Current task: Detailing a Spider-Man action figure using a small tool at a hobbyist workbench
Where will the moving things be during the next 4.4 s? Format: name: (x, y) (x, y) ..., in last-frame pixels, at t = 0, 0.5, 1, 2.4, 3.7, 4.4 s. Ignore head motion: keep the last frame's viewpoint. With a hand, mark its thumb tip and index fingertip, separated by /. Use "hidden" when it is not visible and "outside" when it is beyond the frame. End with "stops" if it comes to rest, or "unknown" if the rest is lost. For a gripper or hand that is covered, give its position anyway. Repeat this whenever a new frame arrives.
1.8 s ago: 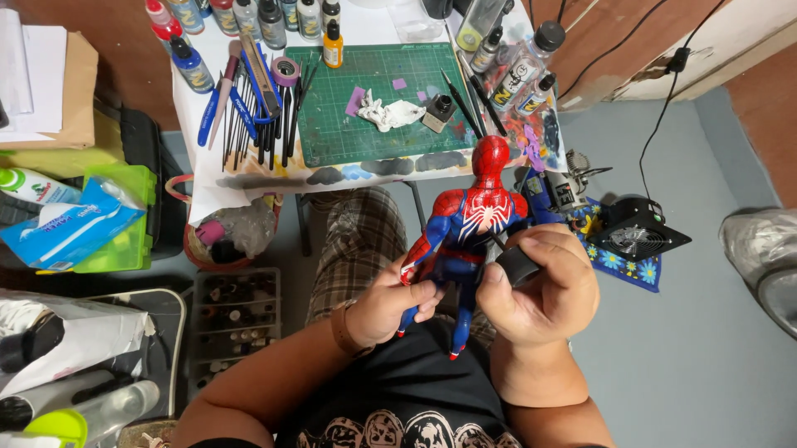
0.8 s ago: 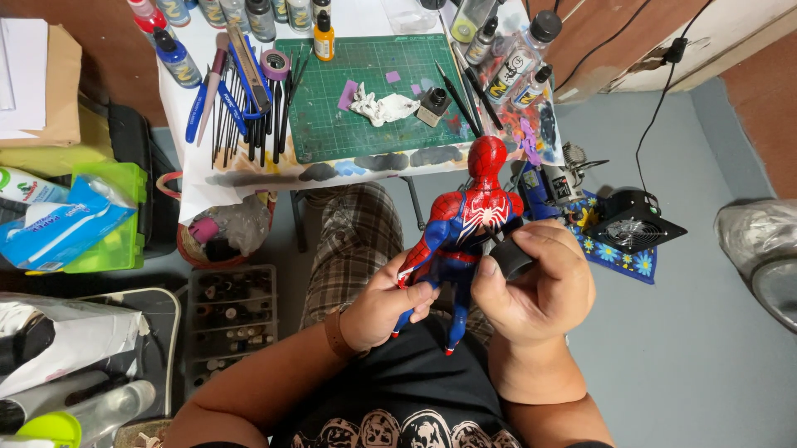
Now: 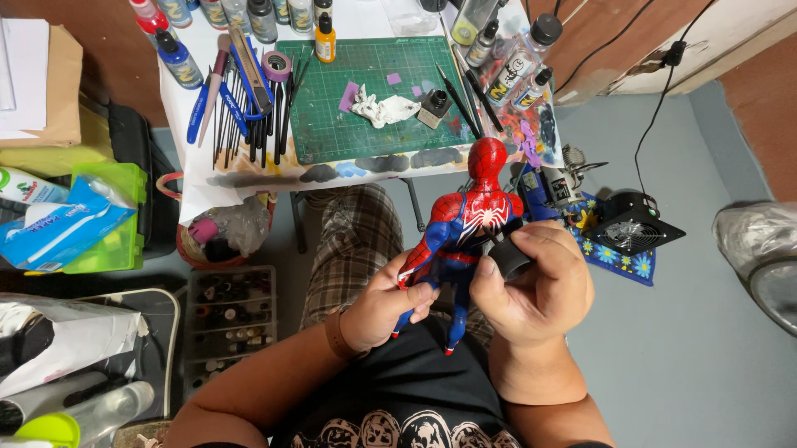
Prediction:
black bottle cap with fine brush applicator: (508, 258) (508, 257) (515, 261) (527, 273) (521, 273) (519, 271)
right hand: (480, 261)/(517, 240) (480, 260)/(516, 240) (489, 263)/(524, 244) (497, 274)/(530, 251) (489, 278)/(522, 252) (488, 275)/(522, 251)

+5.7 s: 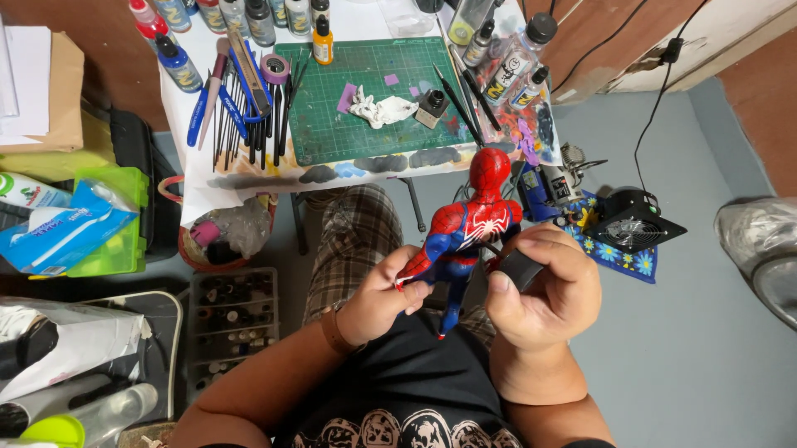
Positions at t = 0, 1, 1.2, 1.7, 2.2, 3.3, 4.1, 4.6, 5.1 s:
black bottle cap with fine brush applicator: (519, 269) (522, 275) (521, 274) (518, 273) (517, 274) (535, 274) (529, 256) (525, 257) (522, 257)
right hand: (489, 273)/(521, 247) (492, 282)/(521, 255) (491, 280)/(521, 255) (490, 275)/(522, 252) (487, 278)/(519, 254) (507, 278)/(538, 255) (500, 260)/(535, 237) (496, 257)/(531, 238) (492, 257)/(527, 238)

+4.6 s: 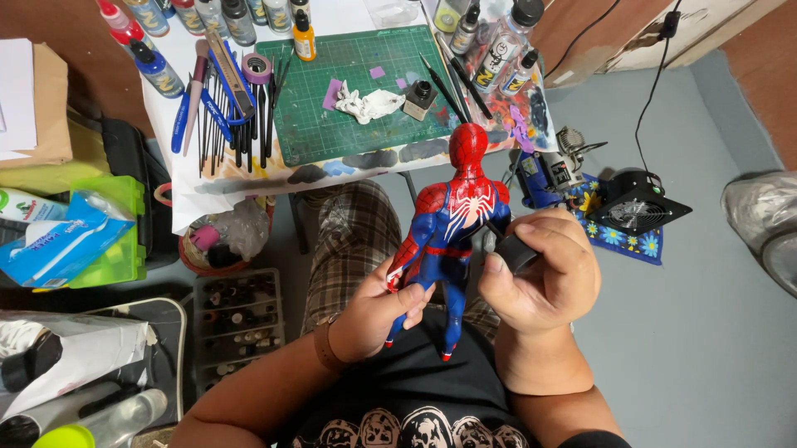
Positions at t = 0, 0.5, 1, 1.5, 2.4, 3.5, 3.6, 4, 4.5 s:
black bottle cap with fine brush applicator: (514, 251) (511, 251) (510, 252) (510, 252) (509, 267) (505, 260) (505, 260) (523, 279) (510, 284)
right hand: (484, 253)/(520, 231) (480, 253)/(515, 232) (480, 255)/(517, 232) (481, 255)/(516, 234) (482, 269)/(517, 245) (478, 265)/(512, 238) (477, 264)/(511, 237) (490, 281)/(526, 257) (477, 287)/(515, 265)

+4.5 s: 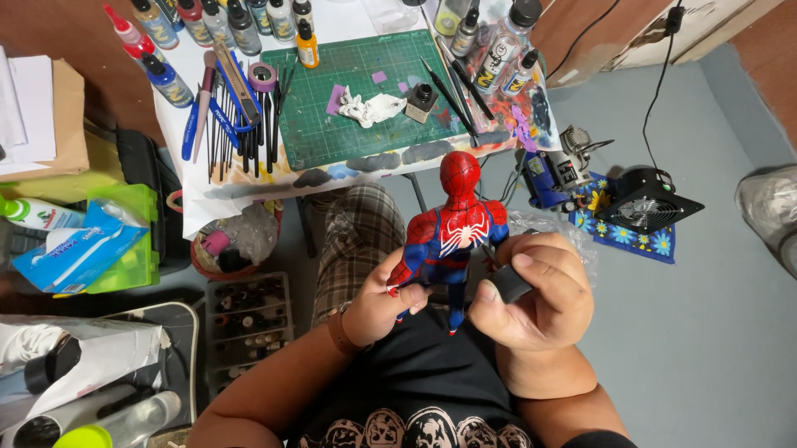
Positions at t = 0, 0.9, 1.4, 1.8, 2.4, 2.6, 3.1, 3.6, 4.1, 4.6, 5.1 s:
red and blue Spider-Man action figure: (450, 256) (450, 256) (450, 256) (451, 256) (440, 251) (437, 250) (440, 249) (444, 245) (464, 200) (544, 155) (580, 137)
black bottle cap with fine brush applicator: (509, 281) (502, 281) (502, 281) (502, 281) (516, 283) (509, 283) (502, 282) (517, 273) (614, 256) (607, 270) (573, 268)
left hand: (425, 289)/(431, 258) (423, 289)/(432, 257) (424, 289)/(433, 260) (424, 289)/(433, 260) (423, 282)/(429, 264) (419, 281)/(421, 266) (420, 273)/(419, 259) (422, 272)/(426, 246) (443, 236)/(449, 221) (513, 182)/(518, 171) (561, 175)/(572, 149)
right hand: (477, 285)/(514, 263) (471, 282)/(510, 261) (472, 283)/(511, 263) (472, 282)/(509, 263) (483, 288)/(518, 260) (480, 285)/(514, 262) (474, 282)/(510, 262) (484, 278)/(518, 251) (598, 259)/(625, 242) (599, 269)/(609, 264) (567, 263)/(569, 262)

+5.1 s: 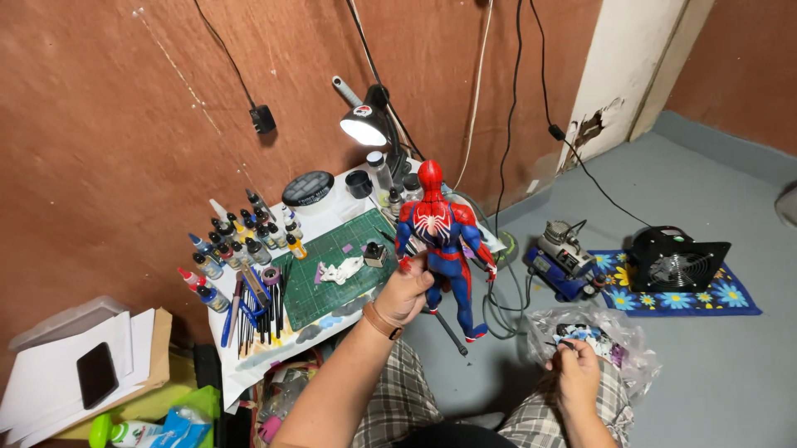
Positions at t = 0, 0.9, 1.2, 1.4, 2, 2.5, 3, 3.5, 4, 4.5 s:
red and blue Spider-Man action figure: (440, 246) (450, 213) (446, 208) (441, 206) (434, 213) (427, 212) (419, 210) (416, 213) (458, 291) (471, 315)
black bottle cap with fine brush applicator: (569, 347) (564, 345) (564, 345) (563, 345) (563, 345) (563, 344) (564, 344) (564, 346) (545, 332) (487, 322)
left hand: (432, 274)/(446, 254) (444, 245)/(448, 236) (442, 243)/(446, 222) (436, 239)/(439, 220) (427, 246)/(421, 225) (420, 245)/(412, 221) (411, 243)/(409, 229) (410, 252)/(415, 237) (436, 330)/(443, 330) (442, 354)/(455, 334)
right hand: (562, 345)/(563, 343) (558, 343)/(559, 343) (558, 342)/(559, 342) (558, 343)/(559, 342) (558, 343)/(559, 344) (558, 342)/(558, 343) (558, 343)/(557, 343) (558, 343)/(560, 345) (526, 353)/(549, 316) (470, 327)/(491, 303)

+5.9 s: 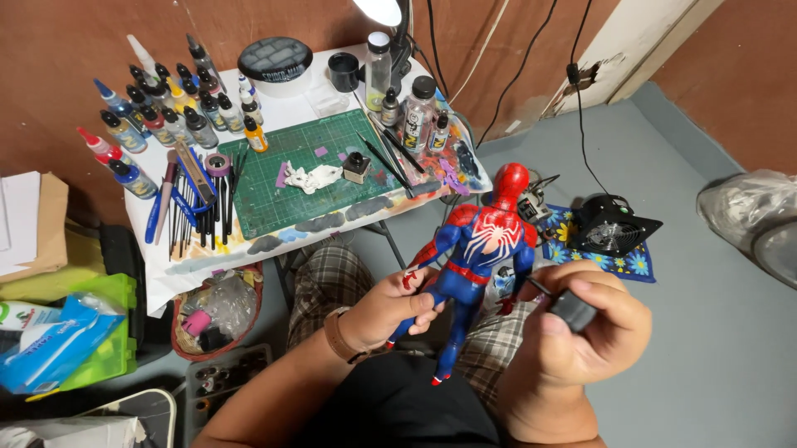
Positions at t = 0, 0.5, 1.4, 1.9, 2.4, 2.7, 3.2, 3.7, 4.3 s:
red and blue Spider-Man action figure: (474, 268) (450, 259) (482, 275) stops
black bottle cap with fine brush applicator: (572, 310) (593, 312) (532, 295) (526, 288) stops
left hand: (435, 299)/(453, 283) (421, 293)/(445, 284) (434, 310)/(443, 299) stops
right hand: (549, 314)/(577, 288) (577, 318)/(601, 298) (499, 297)/(536, 274) (498, 290)/(533, 269) (494, 288)/(529, 267) stops

